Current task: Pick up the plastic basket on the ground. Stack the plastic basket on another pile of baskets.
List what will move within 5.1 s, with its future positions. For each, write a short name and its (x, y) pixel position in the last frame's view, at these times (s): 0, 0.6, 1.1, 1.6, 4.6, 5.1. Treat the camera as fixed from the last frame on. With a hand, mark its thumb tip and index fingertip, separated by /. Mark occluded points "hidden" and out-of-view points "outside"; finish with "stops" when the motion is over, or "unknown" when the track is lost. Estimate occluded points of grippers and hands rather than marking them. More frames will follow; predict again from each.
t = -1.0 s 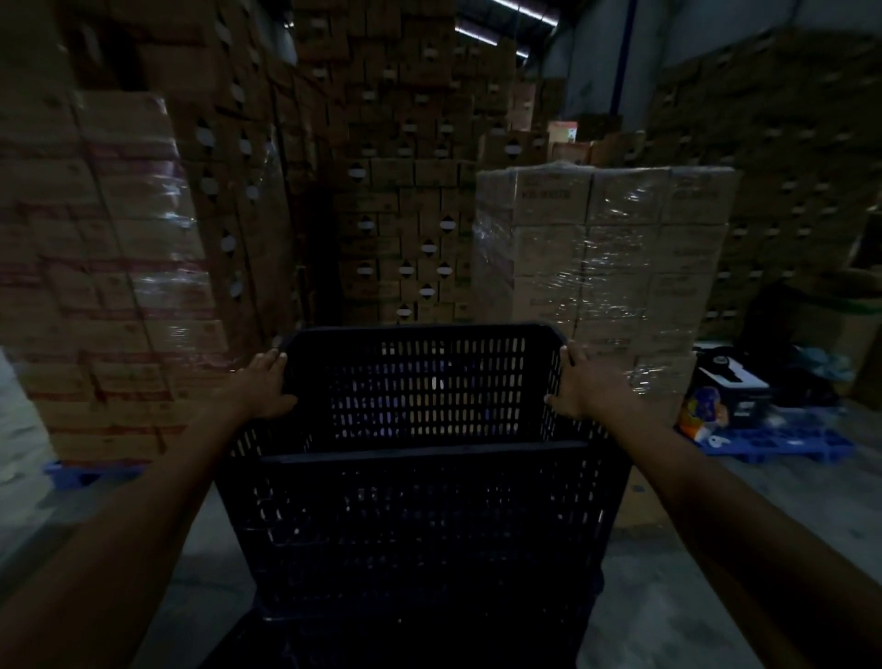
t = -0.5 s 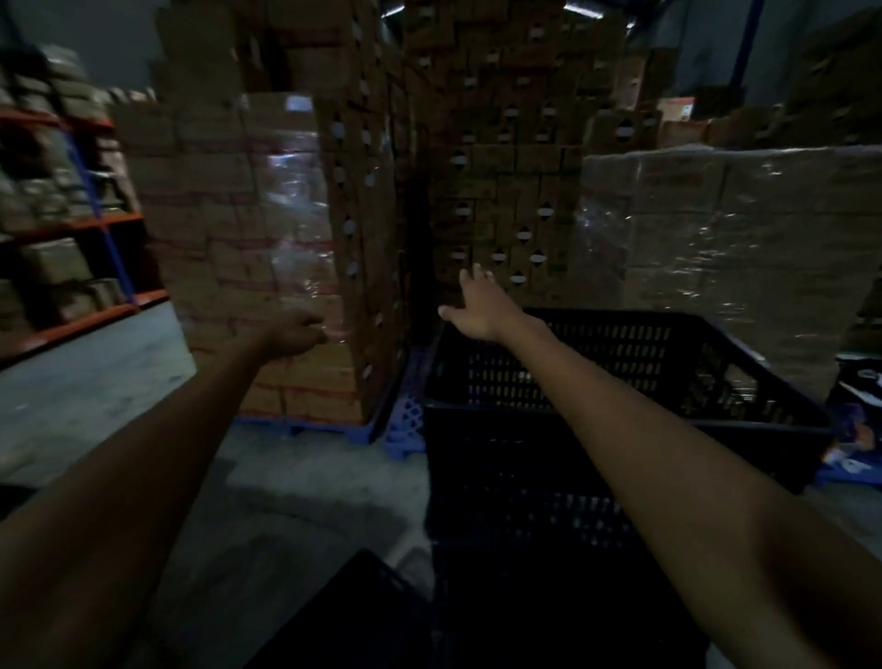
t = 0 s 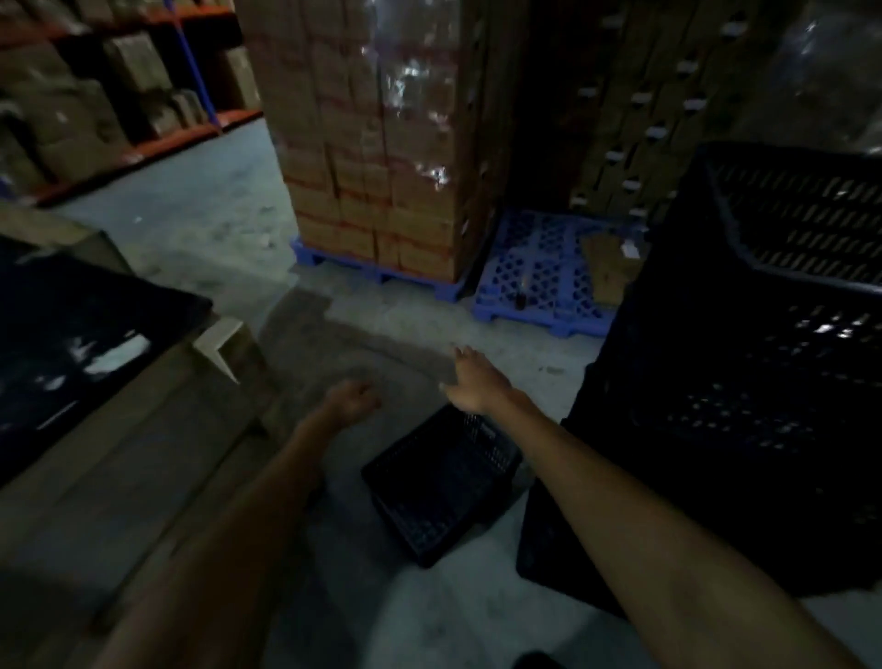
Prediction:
black perforated plastic basket: (441, 480) (441, 480) (435, 470) (423, 452) outside outside
left hand: (382, 402)/(370, 411) (388, 497)/(369, 501) (395, 508)/(389, 522) (365, 478)/(360, 502) outside unknown
right hand: (442, 380)/(461, 342) (465, 448)/(470, 426) (479, 421)/(493, 420) (476, 402)/(482, 408) outside outside

